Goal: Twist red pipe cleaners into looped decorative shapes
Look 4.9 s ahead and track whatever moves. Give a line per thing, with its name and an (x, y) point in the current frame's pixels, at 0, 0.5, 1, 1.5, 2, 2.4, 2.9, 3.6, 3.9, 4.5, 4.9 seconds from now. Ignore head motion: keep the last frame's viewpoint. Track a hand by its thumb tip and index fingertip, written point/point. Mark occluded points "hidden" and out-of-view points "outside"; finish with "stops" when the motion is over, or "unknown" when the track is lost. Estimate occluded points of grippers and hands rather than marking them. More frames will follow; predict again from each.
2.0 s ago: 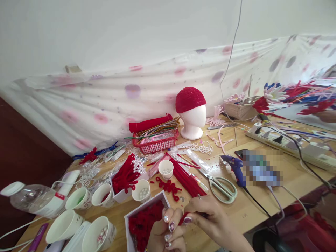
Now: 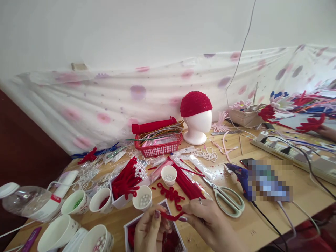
red pipe cleaner with thin wire pin: (173, 218) (180, 234) (194, 243) (202, 250) (197, 242) outside (191, 231) (191, 234) outside (188, 224) (193, 227)
right hand: (182, 217)/(183, 225) (188, 228)/(189, 240) (205, 233)/(205, 246) (214, 238)/(213, 249) (203, 241)/(203, 251) (212, 249)/outside (199, 239)/outside (201, 244)/outside (207, 235)/(207, 241) (200, 231)/outside (203, 229)/(206, 241)

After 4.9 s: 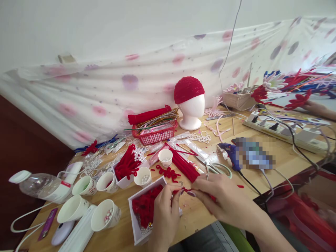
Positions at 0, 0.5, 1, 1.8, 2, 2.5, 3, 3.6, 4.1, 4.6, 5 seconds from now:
red pipe cleaner with thin wire pin: (184, 190) (182, 192) (180, 188) (177, 187) (180, 190) (179, 196) (179, 192) (172, 187) (180, 201) (178, 186) (185, 187)
left hand: (176, 189)/(181, 191) (175, 188)/(176, 192) (172, 188)/(176, 187) (169, 189)/(172, 191) (172, 192)/(177, 192) (168, 192)/(169, 199) (169, 196)/(175, 196) (160, 190)/(163, 193) (165, 197)/(168, 203) (166, 182)/(166, 185) (168, 185)/(166, 189)
right hand: (191, 189)/(195, 198) (191, 182)/(196, 191) (187, 206)/(194, 218) (184, 205)/(196, 219) (192, 201)/(199, 214) (189, 178)/(191, 185) (186, 201)/(189, 212) (180, 200)/(191, 214) (190, 178)/(195, 193) (188, 198)/(194, 210) (211, 194)/(206, 191)

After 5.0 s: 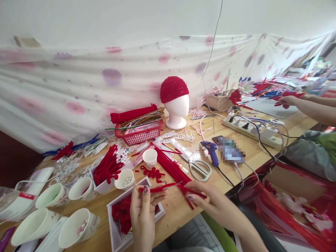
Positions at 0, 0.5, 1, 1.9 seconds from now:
red pipe cleaner with thin wire pin: (167, 186) (169, 189) (172, 189) (173, 191)
left hand: (149, 186)/(148, 190) (150, 189)/(152, 190) (156, 185)/(156, 191) (159, 183)/(159, 193)
right hand: (191, 191)/(187, 188) (244, 161)/(242, 154) (236, 164)/(237, 155) (234, 164)/(234, 158)

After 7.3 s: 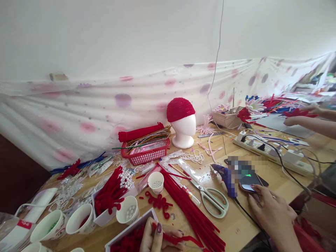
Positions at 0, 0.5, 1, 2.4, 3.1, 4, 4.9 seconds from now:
red pipe cleaner with thin wire pin: hidden hidden (182, 238) (186, 230) (182, 233) stops

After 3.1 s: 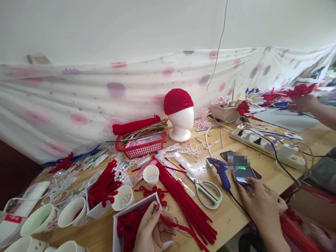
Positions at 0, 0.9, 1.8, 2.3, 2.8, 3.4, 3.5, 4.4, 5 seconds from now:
red pipe cleaner with thin wire pin: (176, 225) (177, 225) (177, 225) (177, 222) (176, 220) (177, 220) (177, 220) (178, 222) (186, 228)
left hand: (165, 208)/(163, 213) (164, 208)/(161, 211) (164, 208)/(163, 212) (163, 207)/(162, 210) (165, 206)/(165, 210) (168, 206)/(164, 211) (168, 206)/(164, 211) (168, 207)/(164, 210) (174, 212)/(172, 214)

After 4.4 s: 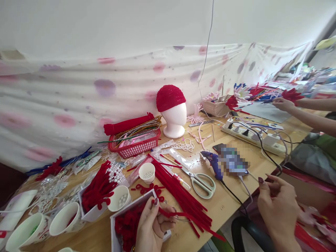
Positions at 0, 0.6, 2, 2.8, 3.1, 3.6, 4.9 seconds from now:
red pipe cleaner with thin wire pin: (175, 214) (182, 219) (167, 214) (162, 217) (163, 222) (155, 218) (165, 249)
left hand: (165, 202)/(161, 205) (171, 206)/(169, 208) (161, 211)/(166, 230) (155, 212)/(162, 234) (155, 221)/(161, 240) (145, 217)/(152, 240) (155, 245)/outside
right hand: (262, 179)/(264, 176) (186, 231)/(182, 212) (175, 226)/(172, 232) (165, 220)/(171, 237) (173, 236)/outside (162, 220)/(170, 235) (172, 224)/(194, 232)

